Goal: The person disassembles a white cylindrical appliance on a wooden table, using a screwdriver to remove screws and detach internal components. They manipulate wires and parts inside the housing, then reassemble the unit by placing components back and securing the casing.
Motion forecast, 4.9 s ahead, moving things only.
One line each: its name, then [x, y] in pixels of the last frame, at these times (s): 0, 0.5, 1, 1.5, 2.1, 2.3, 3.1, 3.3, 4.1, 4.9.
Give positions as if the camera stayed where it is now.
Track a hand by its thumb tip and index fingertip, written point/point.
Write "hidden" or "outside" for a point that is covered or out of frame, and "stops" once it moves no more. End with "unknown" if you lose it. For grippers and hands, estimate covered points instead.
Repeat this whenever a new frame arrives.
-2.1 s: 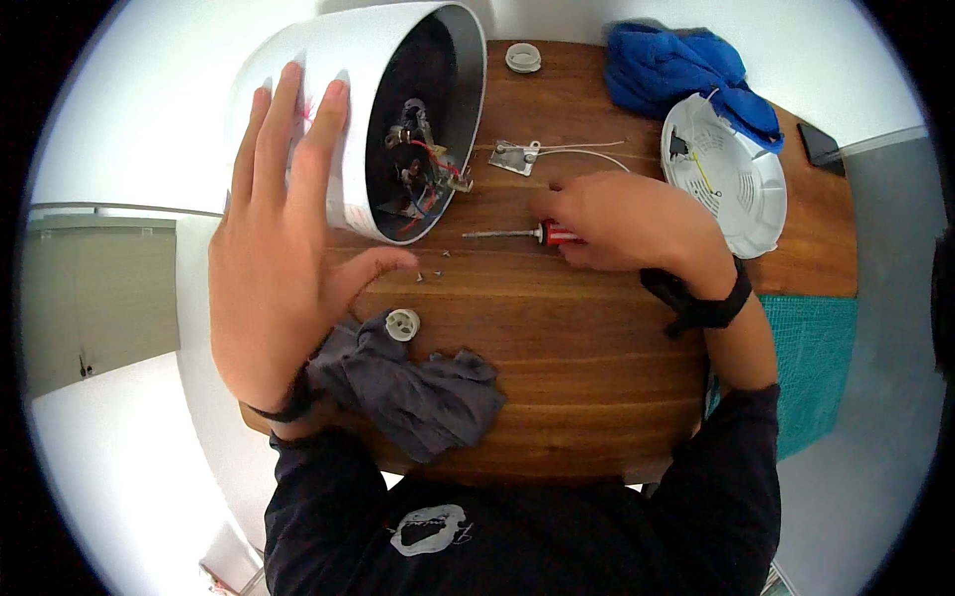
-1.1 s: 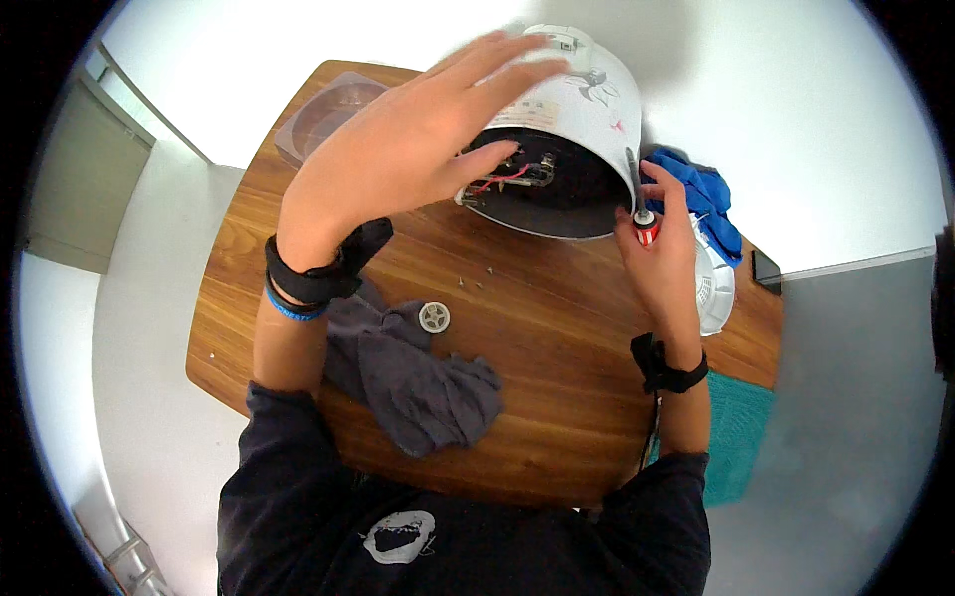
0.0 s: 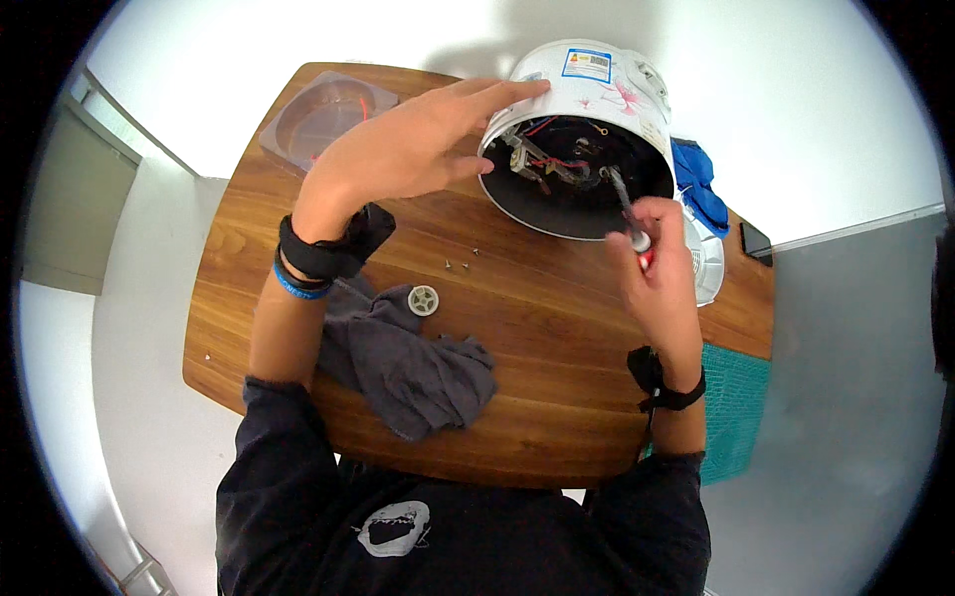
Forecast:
red and white striped screwdriver: [636, 235] [580, 195] [578, 187] [573, 180] [579, 169] [582, 164] [564, 199] [559, 191] [581, 166] [591, 147]
left hand: [487, 161]/[546, 90] [483, 147]/[522, 97] [495, 133]/[503, 99] [469, 124]/[479, 95] [487, 135]/[486, 111] [485, 136]/[482, 113] [456, 160]/[501, 75] [458, 161]/[503, 78] [482, 149]/[535, 82] [512, 93]/[535, 58]
right hand: [607, 235]/[631, 211] [584, 221]/[578, 172] [582, 205]/[578, 168] [580, 206]/[585, 169] [595, 200]/[598, 158] [599, 197]/[604, 169] [586, 224]/[584, 192] [577, 217]/[585, 198] [612, 203]/[600, 161] [603, 187]/[616, 156]

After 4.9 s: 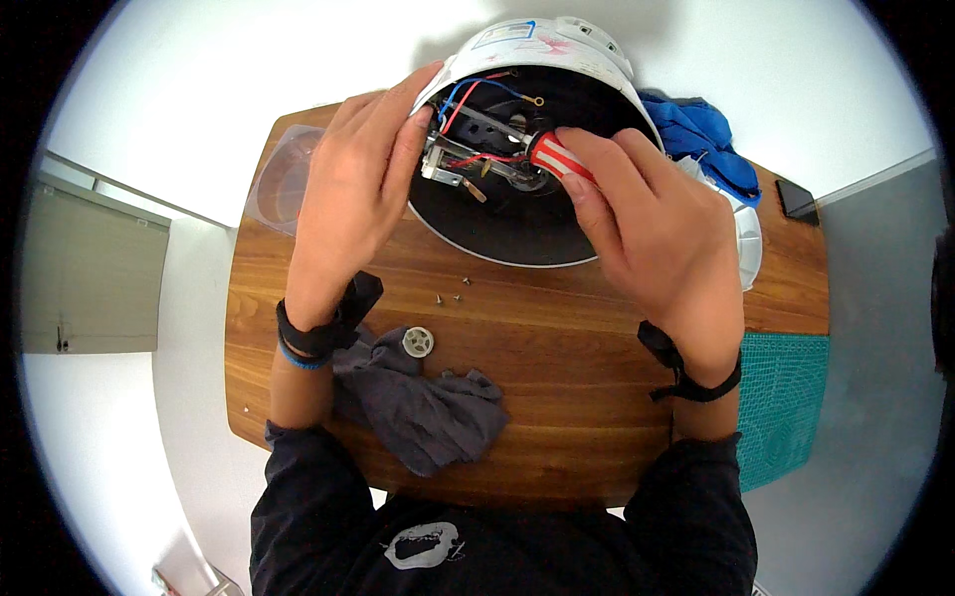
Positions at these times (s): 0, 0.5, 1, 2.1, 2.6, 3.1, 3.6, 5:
right hand: [570, 190]/[574, 149] [567, 175]/[550, 140] [569, 164]/[568, 146] [574, 172]/[568, 132] [570, 166]/[565, 130] [571, 166]/[574, 139] [568, 172]/[581, 152] [568, 169]/[566, 136]

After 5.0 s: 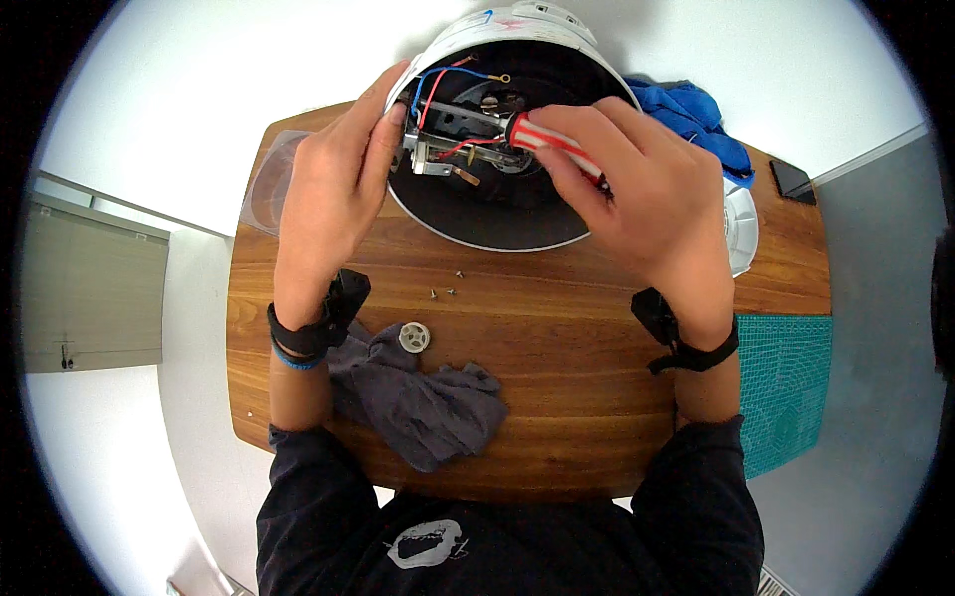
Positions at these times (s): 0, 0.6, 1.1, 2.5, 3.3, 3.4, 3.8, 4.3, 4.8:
red and white striped screwdriver: [519, 131] [519, 135] [519, 134] [534, 129] [566, 144] [576, 155] [552, 252] [526, 281] [532, 291]
small metal screw: hidden hidden hidden hidden [442, 115] [443, 132] [434, 273] [463, 295] [467, 295]
right hand: [552, 156]/[547, 123] [547, 164]/[544, 120] [551, 159]/[542, 129] [569, 152]/[559, 128] [619, 169]/[604, 132] [626, 180]/[611, 141] [598, 260]/[576, 233] [544, 283]/[552, 264] [560, 292]/[540, 274]

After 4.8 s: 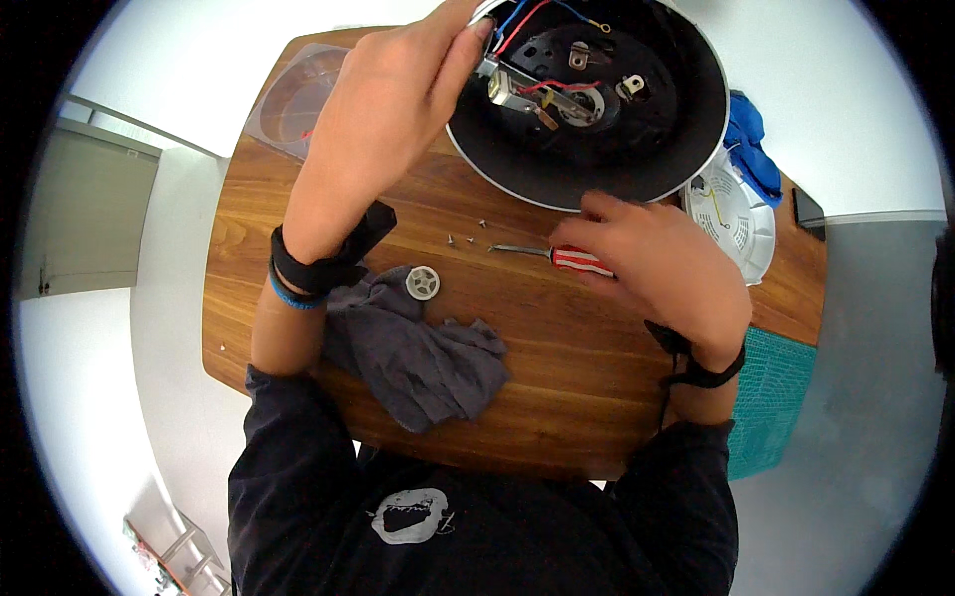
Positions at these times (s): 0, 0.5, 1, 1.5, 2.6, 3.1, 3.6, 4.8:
white cylindrical rice cooker housing: [588, 92] [599, 92] [592, 88] [590, 87] [597, 92] [608, 97] [625, 88] [602, 70]
red and white striped screwdriver: [561, 256] [534, 261] [585, 263] [543, 246] [555, 262] [570, 266] [611, 173] [630, 120]
small metal screw: [491, 247] [455, 238] hidden hidden hidden hidden [560, 214] [560, 214]
left hand: [481, 24]/outside [514, 51]/[518, 8] [521, 51]/[534, 1] [513, 54]/[514, 12] [530, 51]/[536, 2] [526, 53]/[517, 13] [519, 55]/[526, 8] [487, 48]/outside
right hand: [589, 263]/[573, 240] [567, 273]/[539, 238] [610, 285]/[586, 236] [577, 274]/[554, 231] [570, 288]/[565, 242] [619, 291]/[614, 256] [651, 197]/[656, 166] [651, 165]/[660, 129]

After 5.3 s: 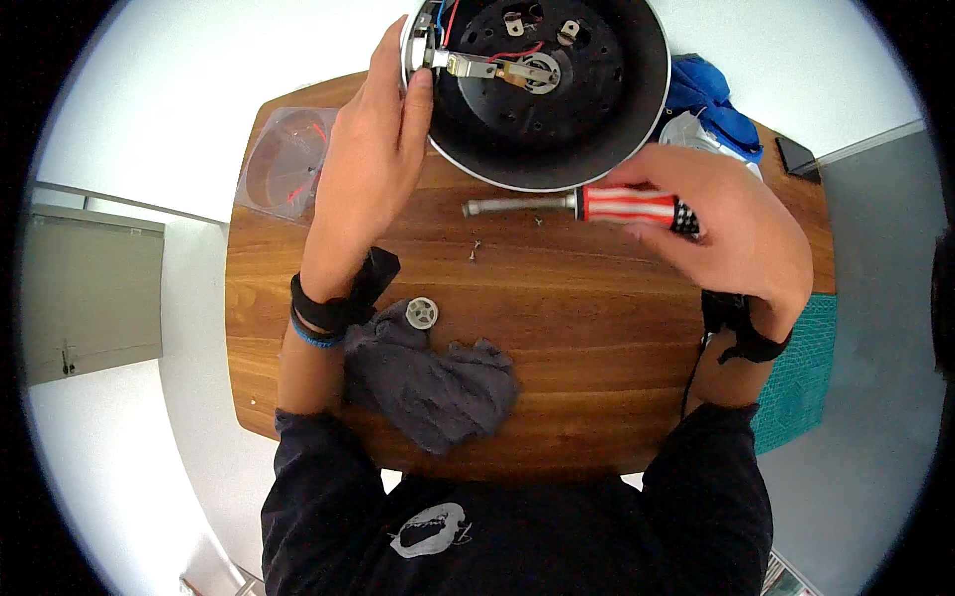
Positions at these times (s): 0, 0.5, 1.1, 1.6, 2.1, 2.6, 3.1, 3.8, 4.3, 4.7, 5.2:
red and white striped screwdriver: [586, 204] [559, 252] [571, 256] [616, 240] [616, 240] [616, 240] [616, 240] [563, 263] [569, 264] [610, 186] [552, 117]
left hand: [425, 77]/[407, 21] [425, 70]/[411, 9] [426, 73]/[402, 17] [427, 70]/[397, 17] [435, 74]/[404, 21] [437, 77]/[415, 17] [441, 78]/[415, 14] [436, 81]/[412, 16] [441, 84]/[415, 22] [438, 107]/[411, 26] [439, 112]/[421, 29]
right hand: [638, 223]/[618, 184] [602, 251]/[587, 229] [602, 239]/[594, 226] [524, 271]/[509, 254] [516, 271]/[503, 268] [516, 273]/[507, 267] [511, 275]/[503, 264] [561, 269]/[553, 245] [594, 258]/[581, 246] [653, 222]/[631, 174] [592, 153]/[581, 109]

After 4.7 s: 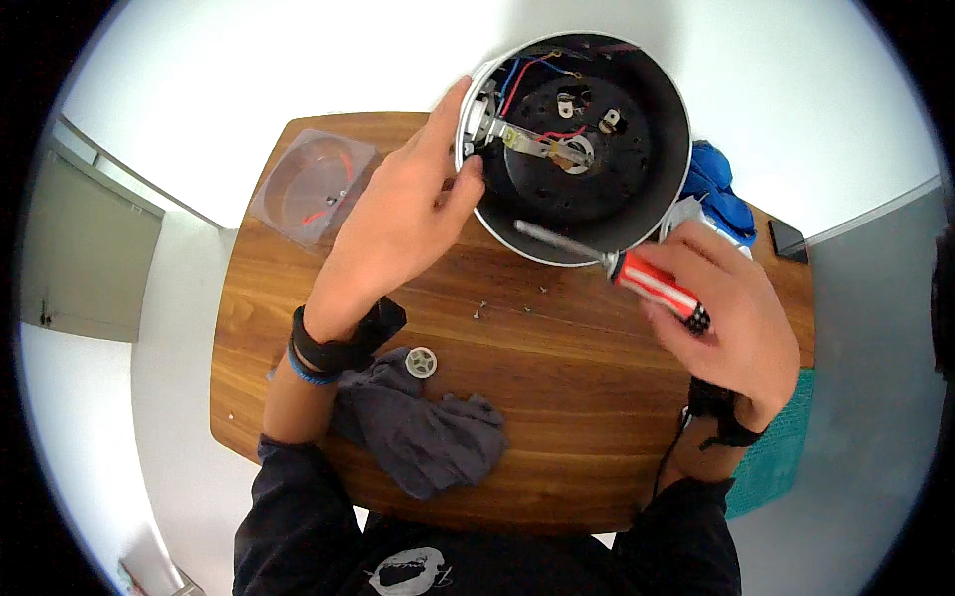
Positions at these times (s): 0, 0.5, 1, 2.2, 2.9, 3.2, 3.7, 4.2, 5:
red and white striped screwdriver: [619, 267] [577, 197] [556, 188] [553, 180] [549, 190] [554, 187] [561, 181] [561, 186] [565, 176]
left hand: [476, 169]/[465, 83] [475, 174]/[475, 89] [462, 156]/[459, 83] [461, 155]/[459, 94] [464, 161]/[456, 90] [466, 156]/[464, 94] [469, 159]/[462, 92] stops
right hand: [655, 302]/[642, 259] [608, 234]/[605, 194] [586, 221]/[592, 182] [589, 220]/[585, 175] [580, 220]/[588, 201] [588, 219]/[595, 193] [589, 219]/[591, 181] [594, 207]/[601, 189] [597, 208]/[598, 174]

